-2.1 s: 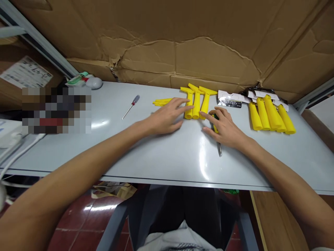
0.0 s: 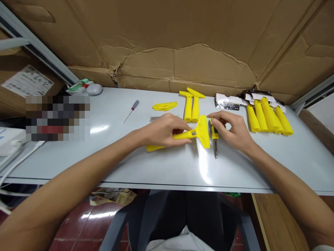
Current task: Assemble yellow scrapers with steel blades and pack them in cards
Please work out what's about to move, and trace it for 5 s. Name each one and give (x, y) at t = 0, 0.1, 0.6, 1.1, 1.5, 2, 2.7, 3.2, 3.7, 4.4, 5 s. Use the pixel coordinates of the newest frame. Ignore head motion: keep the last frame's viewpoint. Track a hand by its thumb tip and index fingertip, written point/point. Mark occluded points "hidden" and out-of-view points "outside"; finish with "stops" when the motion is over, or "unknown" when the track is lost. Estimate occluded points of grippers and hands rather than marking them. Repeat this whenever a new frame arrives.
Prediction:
yellow scraper handle: (181, 137) (181, 142) (178, 147) (178, 147) (178, 147) (178, 147) (178, 147) (178, 147) (182, 146) (180, 141) (181, 141)
green and yellow screwdriver: (214, 135) (214, 135) (218, 125) (224, 113) (222, 115) stops
steel scraper blade: (156, 119) (156, 119) (163, 120) (169, 121) (171, 113) (195, 127) (200, 124) (205, 125) (212, 141) (208, 138) (209, 138)
left hand: (192, 141)/(187, 140) (191, 146)/(185, 145) (184, 129)/(182, 126) (168, 122)/(163, 119) (175, 115)/(173, 114) (197, 121)/(190, 123) (196, 131)/(193, 120) (196, 130)/(195, 123) (192, 151)/(199, 141) (194, 141)/(203, 139) (193, 142)/(207, 138)
right hand: (214, 120)/(208, 119) (212, 124)/(209, 120) (218, 122)/(211, 114) (225, 114)/(219, 104) (222, 118)/(217, 111) (203, 137)/(201, 130) (207, 130)/(211, 121) (213, 124)/(218, 113) (208, 126)/(211, 126) (206, 127)/(207, 125) (205, 129)/(206, 123)

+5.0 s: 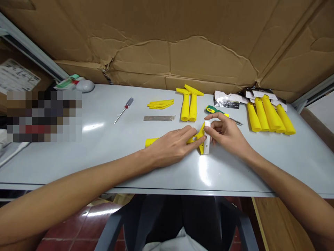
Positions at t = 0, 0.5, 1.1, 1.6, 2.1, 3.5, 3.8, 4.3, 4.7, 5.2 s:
steel scraper blade: (207, 138) (206, 135) (205, 135) (206, 137) (205, 138) (201, 129) (202, 132) (205, 133) stops
yellow plastic clamp plate: hidden hidden hidden hidden hidden hidden hidden hidden (165, 103) (162, 93)
left hand: (190, 142)/(205, 138) (190, 141)/(203, 136) (189, 140)/(203, 134) (190, 141)/(202, 135) (187, 139)/(203, 134) (184, 135)/(201, 126) (184, 137)/(203, 127) (191, 138)/(204, 130) (160, 101)/(164, 93) (163, 96)/(161, 86)
right hand: (202, 128)/(204, 121) (198, 132)/(207, 126) (198, 130)/(206, 127) (198, 134)/(204, 135) (201, 133)/(207, 134) (198, 141)/(204, 141) (197, 139)/(201, 138) (197, 136)/(204, 139) stops

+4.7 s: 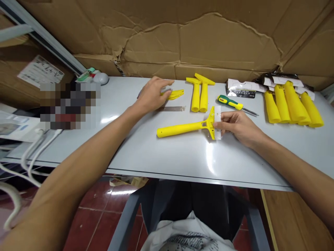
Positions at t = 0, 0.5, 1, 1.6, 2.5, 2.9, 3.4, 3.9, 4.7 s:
yellow plastic clamp plate: (175, 93) (172, 82) (211, 117) (213, 122) (214, 128) (213, 125) (212, 127) (211, 127) (211, 125)
left hand: (170, 91)/(173, 83) (173, 85)/(171, 74) (205, 122)/(217, 118) (211, 126)/(212, 125) (216, 145)/(218, 122) (214, 142)/(220, 120) (213, 142)/(221, 116) (213, 143)/(219, 111) (213, 141)/(219, 108)

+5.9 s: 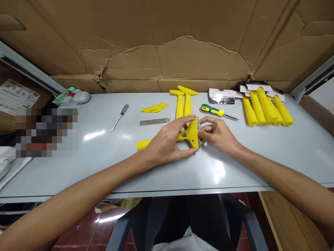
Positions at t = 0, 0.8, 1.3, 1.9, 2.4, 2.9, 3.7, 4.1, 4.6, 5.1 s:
yellow scraper handle: (170, 140) (169, 140) (169, 140) (169, 139) (169, 139) (167, 137) (165, 133) (164, 135) (166, 139) (167, 139)
steel scraper blade: (198, 132) (198, 134) (197, 133) (197, 133) (197, 131) (194, 127) (190, 124) (191, 125) (195, 134) (195, 134)
yellow plastic clamp plate: (193, 132) (193, 134) (192, 134) (191, 133) (192, 134) (188, 130) (184, 126) (185, 126) (189, 134) (190, 134)
left hand: (195, 149)/(198, 119) (195, 148)/(200, 121) (195, 149)/(199, 120) (194, 148)/(199, 123) (194, 135)/(191, 124) (193, 132)/(187, 122) (191, 129)/(183, 129) (190, 130)/(182, 126) (192, 136)/(187, 129) (193, 137)/(187, 129)
right hand: (192, 135)/(197, 127) (196, 135)/(199, 122) (195, 133)/(195, 130) (193, 135)/(199, 122) (186, 142)/(192, 140) (186, 141)/(192, 138) (189, 134)/(193, 135) (206, 114)/(212, 120) (235, 132)/(233, 132) (233, 131)/(231, 133)

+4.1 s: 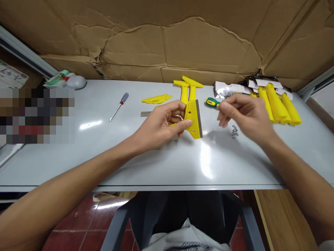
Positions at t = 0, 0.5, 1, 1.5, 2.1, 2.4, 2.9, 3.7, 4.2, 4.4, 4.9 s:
yellow scraper handle: (170, 128) (170, 133) (171, 133) (171, 133) (171, 133) (170, 134) (174, 138) (178, 140) stops
steel scraper blade: (199, 119) (200, 129) (200, 129) (200, 129) (200, 130) (200, 131) (206, 138) stops
yellow plastic clamp plate: (193, 120) (195, 129) (195, 129) (195, 129) (195, 130) (195, 131) (201, 137) stops
small metal screw: hidden hidden hidden hidden hidden (233, 127) (207, 123) hidden hidden hidden (201, 133)
left hand: (198, 124)/(189, 120) (198, 131)/(192, 124) (199, 132)/(192, 124) (198, 130)/(192, 124) (198, 131)/(192, 124) (198, 131)/(192, 126) (201, 139)/(198, 128) (202, 142)/(197, 129) stops
right hand: (218, 107)/(221, 115) (240, 130)/(237, 129) (238, 128)/(236, 130) (237, 130)/(236, 131) (235, 129)/(237, 130) (237, 127)/(238, 129) (203, 133)/(203, 129) (198, 135)/(202, 133) (197, 132)/(203, 134) (197, 133)/(203, 134) (207, 117)/(205, 134)

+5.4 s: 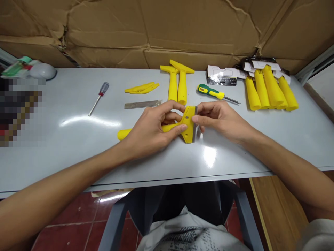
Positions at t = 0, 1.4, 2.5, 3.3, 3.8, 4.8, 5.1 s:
yellow scraper handle: (160, 130) (154, 147) (160, 155) (159, 155) (155, 146) (157, 133) (156, 129)
steel scraper blade: (195, 125) (192, 132) (198, 134) (197, 134) (196, 131) (198, 120) hidden
yellow plastic clamp plate: (188, 124) (186, 133) (192, 134) (191, 133) (189, 131) (190, 122) (190, 122)
small metal screw: (187, 117) (183, 124) hidden hidden hidden hidden hidden
left hand: (190, 128)/(186, 114) (189, 141)/(182, 128) (193, 139)/(187, 130) (197, 143)/(186, 131) (194, 142)/(187, 133) (185, 128)/(192, 125) (187, 126)/(185, 126)
right hand: (187, 123)/(195, 123) (232, 112)/(228, 113) (191, 127)/(188, 127) (191, 127)/(190, 128) (187, 134)/(192, 122) (193, 126)/(191, 121) (194, 124)/(190, 120)

